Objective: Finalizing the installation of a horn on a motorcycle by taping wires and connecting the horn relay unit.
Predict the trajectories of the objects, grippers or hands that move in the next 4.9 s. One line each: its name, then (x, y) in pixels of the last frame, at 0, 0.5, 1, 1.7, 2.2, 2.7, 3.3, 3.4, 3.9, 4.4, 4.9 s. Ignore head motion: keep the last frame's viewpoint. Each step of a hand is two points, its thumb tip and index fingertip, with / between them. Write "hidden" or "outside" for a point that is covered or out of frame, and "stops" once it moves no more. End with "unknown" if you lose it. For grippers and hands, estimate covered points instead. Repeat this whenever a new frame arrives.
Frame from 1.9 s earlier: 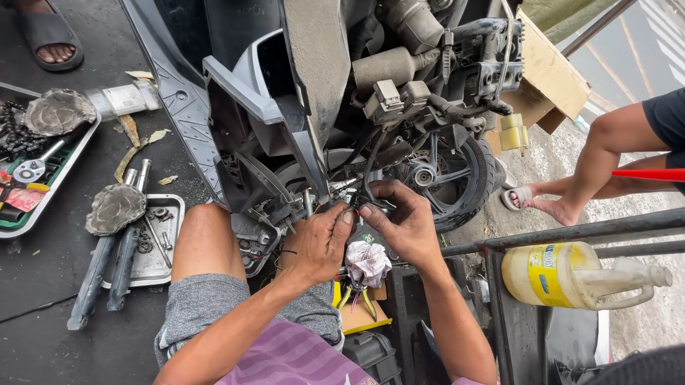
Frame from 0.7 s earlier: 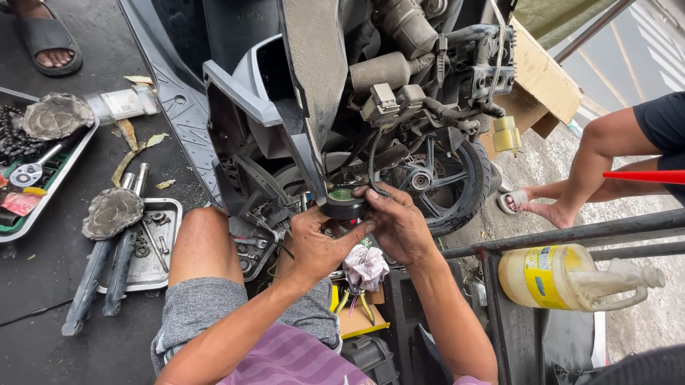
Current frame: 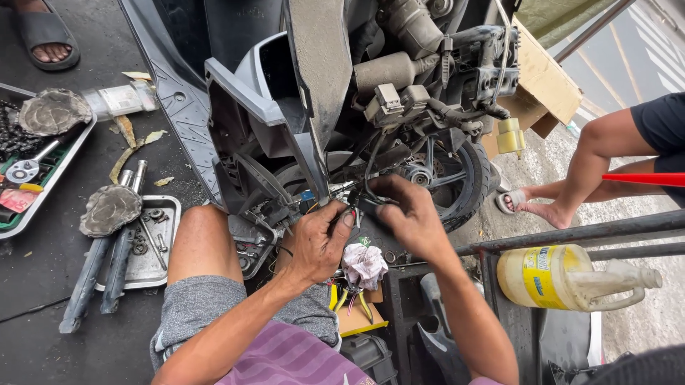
black electrical tape roll: (375, 209) (364, 205) (353, 201) (381, 224) (377, 205) (384, 205) (356, 203) (355, 200) (353, 198) (374, 226) (389, 218)
black sleeved wire bundle: (362, 192) (366, 196) (375, 190) (374, 188) (367, 193) (368, 195) (375, 190) (381, 187) (377, 184) (378, 185) (374, 190)
left hand: (347, 213)/(354, 224) (351, 218)/(359, 236) (387, 226)/(370, 213) (369, 211)/(357, 224) (351, 212)/(354, 227) (353, 213)/(355, 239) (377, 219)/(373, 223) (386, 224)/(374, 218) (381, 214)/(366, 210) (381, 221)/(357, 213) (370, 216)/(368, 210)
right hand: (378, 213)/(367, 189) (366, 202)/(364, 206) (371, 196)/(360, 192) (377, 198)/(352, 191) (375, 221)/(368, 198) (371, 201)/(379, 196) (370, 196)/(368, 188) (379, 193)/(374, 189) (369, 190)/(366, 185) (383, 191)/(386, 179) (384, 212)/(376, 175)

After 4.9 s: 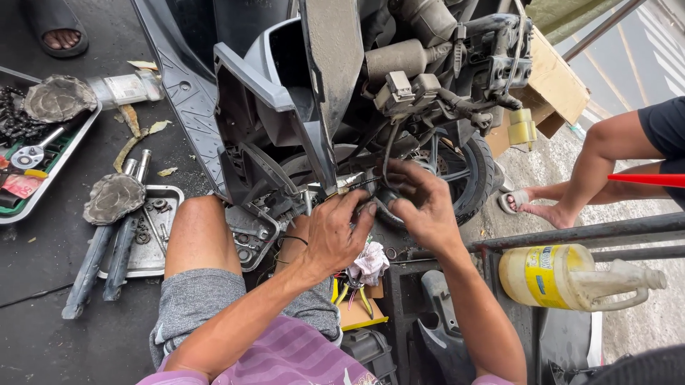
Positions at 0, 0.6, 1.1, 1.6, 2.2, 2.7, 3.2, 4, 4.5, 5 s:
black electrical tape roll: (392, 207) (385, 202) (367, 193) (356, 193) (379, 209) (377, 196) (389, 207) hidden hidden (384, 204)
black sleeved wire bundle: (377, 180) (370, 183) (371, 181) (385, 178) (377, 177) (361, 175) (367, 179) (376, 183) (364, 181) (362, 181)
left hand: (372, 205)/(370, 199) (358, 202)/(368, 212) (368, 209)/(375, 220) (374, 211)/(333, 216) (364, 205)/(326, 196) (348, 196)/(353, 182) (357, 175)/(357, 173) (374, 191)/(368, 205) (369, 189)/(367, 194) (356, 187)/(360, 186)
right hand: (387, 202)/(379, 165) (374, 188)/(381, 183) (373, 183)/(366, 181) (379, 184)/(368, 183) (370, 203)/(376, 152) (375, 211)/(380, 185) (371, 190)/(370, 180) (278, 352)/(285, 355) (344, 252)/(351, 226) (365, 191)/(366, 179)

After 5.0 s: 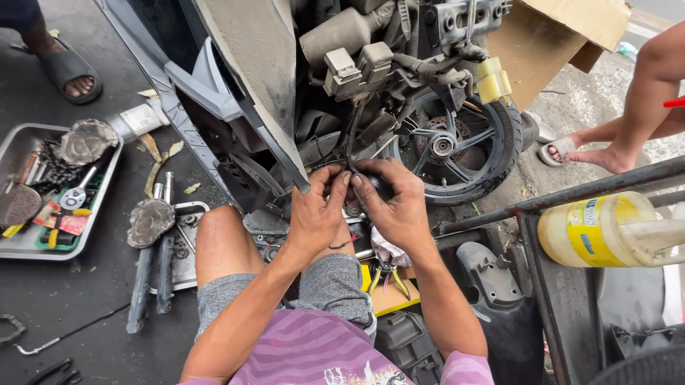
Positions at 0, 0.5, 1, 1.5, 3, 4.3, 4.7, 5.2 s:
black electrical tape roll: (377, 188) (372, 201) (368, 198) (380, 188) (380, 180) (382, 185) (392, 171) (384, 175)
left hand: (346, 175)/(351, 173) (334, 182)/(341, 158) (351, 181)/(352, 161) (349, 178)/(351, 167) (355, 187)/(339, 171) (358, 184)/(349, 172) (353, 184)/(350, 165) (355, 182)/(352, 172)
right hand: (354, 178)/(354, 165) (371, 173)/(362, 179) (363, 179)/(361, 175) (377, 173)/(367, 173) (350, 175)/(354, 174) (355, 175)/(359, 179) (366, 170)/(366, 167) (353, 170)/(357, 161)

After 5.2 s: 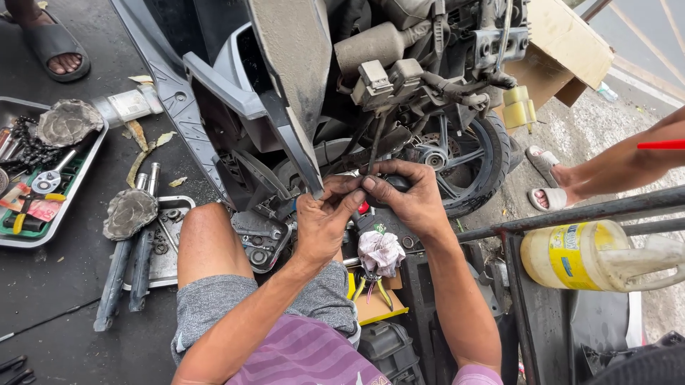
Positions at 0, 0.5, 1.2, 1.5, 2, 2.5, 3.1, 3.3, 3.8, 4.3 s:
black electrical tape roll: (392, 187) (398, 196) (388, 188) (386, 191) (404, 192) (398, 185) (390, 184) (389, 185) (393, 198) (352, 195)
black sleeved wire bundle: (366, 174) (361, 180) (365, 182) (368, 178) (355, 174) (356, 176) (357, 175) (358, 175) (377, 184) (379, 177)
left hand: (363, 191)/(360, 181) (360, 186)/(355, 179) (367, 188)/(367, 180) (363, 187)/(365, 187) (350, 187)/(353, 184) (356, 181)/(354, 172) (358, 189)/(348, 180) (357, 188)/(352, 173) (367, 198)/(372, 180) (379, 201)/(376, 191)
right hand: (362, 179)/(366, 171) (392, 203)/(404, 184) (378, 204)/(377, 192) (374, 212)/(376, 194) (389, 183)/(385, 179) (373, 166)/(375, 166) (359, 170)/(364, 171) (360, 171)/(365, 172) (388, 178)/(390, 171) (380, 177)/(370, 162)

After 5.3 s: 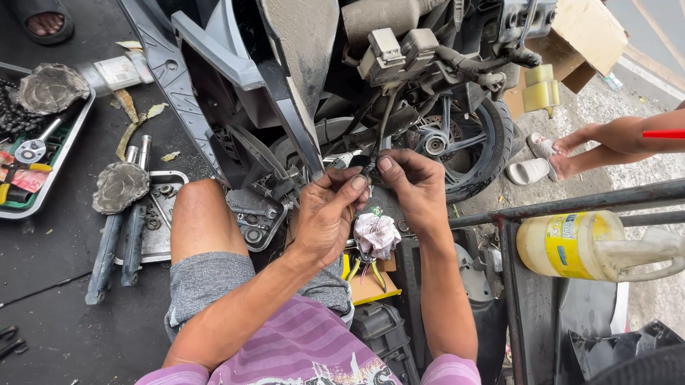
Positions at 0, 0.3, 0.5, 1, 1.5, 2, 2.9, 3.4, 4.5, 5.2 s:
black electrical tape roll: (351, 165) (340, 162) (342, 164) (345, 159) (342, 157) (333, 162) hidden hidden (383, 188) (363, 176)
black sleeved wire bundle: (372, 167) (365, 162) (367, 165) (373, 163) (367, 160) (379, 123) (367, 172) (370, 169) (384, 144) (375, 169)
left hand: (364, 179)/(362, 171) (363, 178)/(358, 175) (359, 179)/(356, 173) (369, 180)/(368, 171) (364, 175)/(358, 168) (358, 183)/(355, 184) (367, 181)/(354, 175) (366, 178)/(356, 176) (379, 181)/(369, 183) (372, 180)/(367, 187)
right hand: (382, 158)/(377, 159) (366, 159)/(353, 149) (368, 162)/(356, 150) (376, 168)/(366, 150) (372, 170)/(374, 147) (333, 178)/(324, 148) (377, 174)/(371, 160) (378, 182)/(379, 166) (362, 210)/(363, 166) (375, 172)/(382, 195)

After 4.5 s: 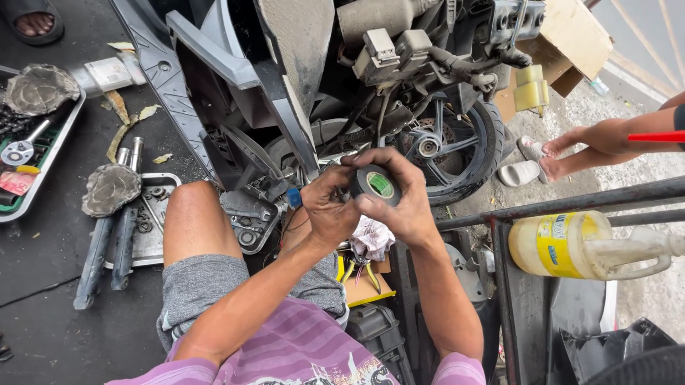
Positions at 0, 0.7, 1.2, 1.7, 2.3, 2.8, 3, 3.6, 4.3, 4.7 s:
black electrical tape roll: (377, 187) (357, 176) (345, 169) (334, 166) (351, 195) (388, 186) (387, 187) (340, 170) (372, 200) (387, 183)
black sleeved wire bundle: (378, 144) (369, 169) (359, 170) (351, 168) (370, 151) (363, 172) (365, 170) (355, 170) (365, 159) (358, 175)
left hand: (372, 181)/(363, 183) (365, 179)/(360, 186) (356, 181)/(350, 178) (347, 189)/(344, 180) (362, 189)/(364, 183) (360, 187)/(360, 181) (356, 188)/(362, 187) (350, 194)/(356, 203) (347, 194)/(358, 192) (352, 189)/(358, 191)
right hand: (356, 208)/(357, 166) (369, 172)/(375, 194) (358, 173)/(361, 168) (350, 174)/(345, 157) (326, 215)/(346, 183) (371, 185)/(391, 202) (367, 179)/(386, 194) (354, 176)/(356, 167) (344, 229)/(365, 177) (381, 194)/(376, 174)

